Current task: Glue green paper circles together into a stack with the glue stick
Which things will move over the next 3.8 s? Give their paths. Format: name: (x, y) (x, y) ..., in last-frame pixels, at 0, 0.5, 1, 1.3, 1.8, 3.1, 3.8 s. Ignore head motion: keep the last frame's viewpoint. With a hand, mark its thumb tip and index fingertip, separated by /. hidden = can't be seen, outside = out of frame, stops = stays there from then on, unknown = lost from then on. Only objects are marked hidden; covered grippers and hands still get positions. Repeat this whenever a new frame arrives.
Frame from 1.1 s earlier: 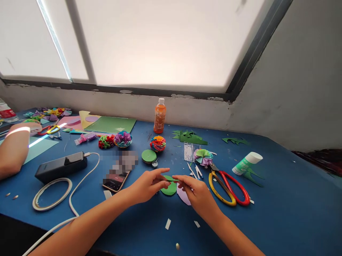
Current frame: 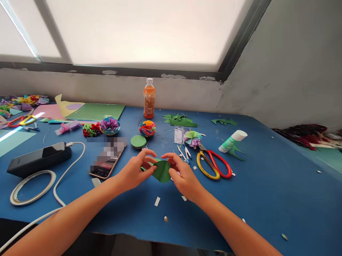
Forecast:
green paper circle: (162, 171) (161, 164) (160, 164) (159, 164) stops
left hand: (155, 166)/(156, 159) (153, 164)/(157, 161) (152, 164)/(158, 162) (153, 166)/(158, 166) (154, 168)/(159, 167) (158, 164)/(159, 163) (156, 167)/(157, 164)
right hand: (169, 168)/(161, 159) (162, 164)/(161, 165) (163, 166)/(161, 166) (164, 165)/(161, 166) (160, 168)/(158, 164) (158, 168)/(154, 169) (158, 168)/(155, 171)

